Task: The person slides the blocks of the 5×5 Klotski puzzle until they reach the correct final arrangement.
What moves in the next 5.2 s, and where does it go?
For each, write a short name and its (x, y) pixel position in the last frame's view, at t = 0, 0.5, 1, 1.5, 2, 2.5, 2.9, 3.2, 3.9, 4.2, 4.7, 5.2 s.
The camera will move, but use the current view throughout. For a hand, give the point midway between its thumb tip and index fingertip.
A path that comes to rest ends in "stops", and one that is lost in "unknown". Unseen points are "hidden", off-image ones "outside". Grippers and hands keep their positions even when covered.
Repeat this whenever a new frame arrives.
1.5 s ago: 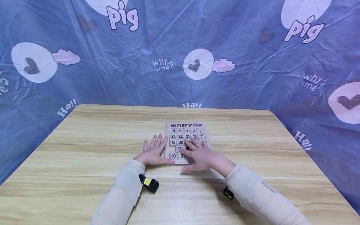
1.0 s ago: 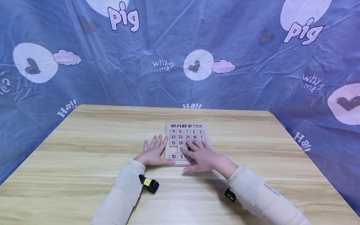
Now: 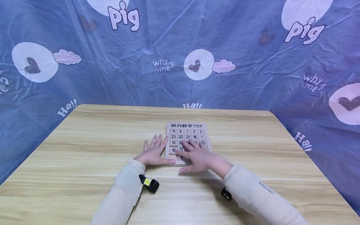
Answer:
number tile 5: (182, 157) (182, 157) (182, 157) (176, 156) (173, 156) (173, 156) (173, 156) (173, 156) (177, 156) (179, 156) stops
number tile 8: hidden hidden (205, 156) (200, 156) (198, 156) (203, 156) stops
right hand: (180, 163) (185, 161) (211, 165) (206, 166) (203, 166) (200, 162) (181, 167) (176, 169) unknown

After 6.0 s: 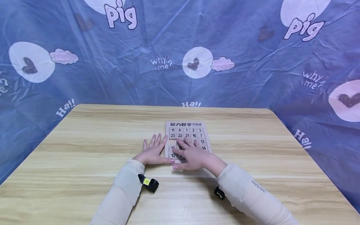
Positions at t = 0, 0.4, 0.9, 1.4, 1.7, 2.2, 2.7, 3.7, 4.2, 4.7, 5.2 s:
number tile 13: (202, 142) (202, 142) (202, 141) (197, 142) stops

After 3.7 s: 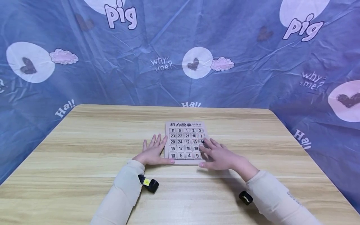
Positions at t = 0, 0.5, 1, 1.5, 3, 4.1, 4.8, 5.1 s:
number tile 10: (173, 156) (173, 156) (177, 155) hidden (181, 155) stops
number tile 24: (180, 142) (180, 142) (180, 142) (180, 142) (180, 142) (180, 142) (176, 141) (173, 141)
number tile 12: (187, 142) (187, 142) (187, 142) (187, 142) (187, 142) (187, 142) (184, 141) (180, 141)
number tile 13: (195, 142) (195, 142) (195, 142) (195, 142) (195, 142) (195, 142) (191, 141) (187, 141)
right hand: (202, 157) (178, 166) (181, 165) unknown

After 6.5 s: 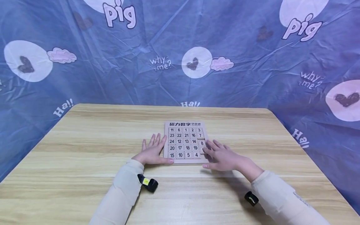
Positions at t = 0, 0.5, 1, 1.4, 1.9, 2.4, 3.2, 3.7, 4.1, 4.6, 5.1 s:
number tile 15: (172, 155) (172, 155) (172, 155) (173, 155) (177, 155) (181, 155) hidden hidden hidden (181, 155) (181, 155)
right hand: (207, 158) (203, 155) (177, 164) (176, 166) unknown

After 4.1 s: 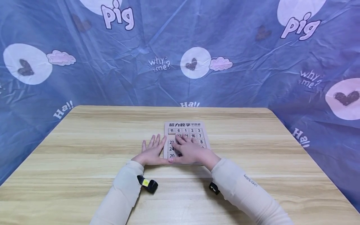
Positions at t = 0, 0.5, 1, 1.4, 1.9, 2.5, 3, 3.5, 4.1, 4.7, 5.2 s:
number tile 22: (179, 136) (179, 136) (179, 136) (177, 136) (171, 136) stops
number tile 21: (186, 136) (186, 136) (186, 136) (184, 136) (178, 136) stops
number tile 16: (193, 136) (193, 136) (193, 136) (191, 136) (185, 136) stops
number tile 7: (200, 136) (200, 136) (200, 136) (198, 136) (195, 136) (192, 136) stops

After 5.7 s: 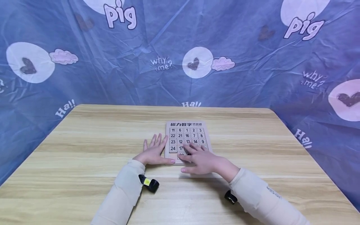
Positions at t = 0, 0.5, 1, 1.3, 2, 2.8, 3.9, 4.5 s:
number tile 8: (201, 136) (201, 136) (201, 136) (201, 136) (201, 136) hidden (195, 135) (194, 135)
number tile 21: (180, 136) (180, 136) (180, 136) (180, 136) (180, 136) (180, 136) (174, 135) (173, 136)
number tile 16: (187, 136) (187, 136) (187, 136) (187, 136) (187, 136) (187, 136) (181, 135) (180, 136)

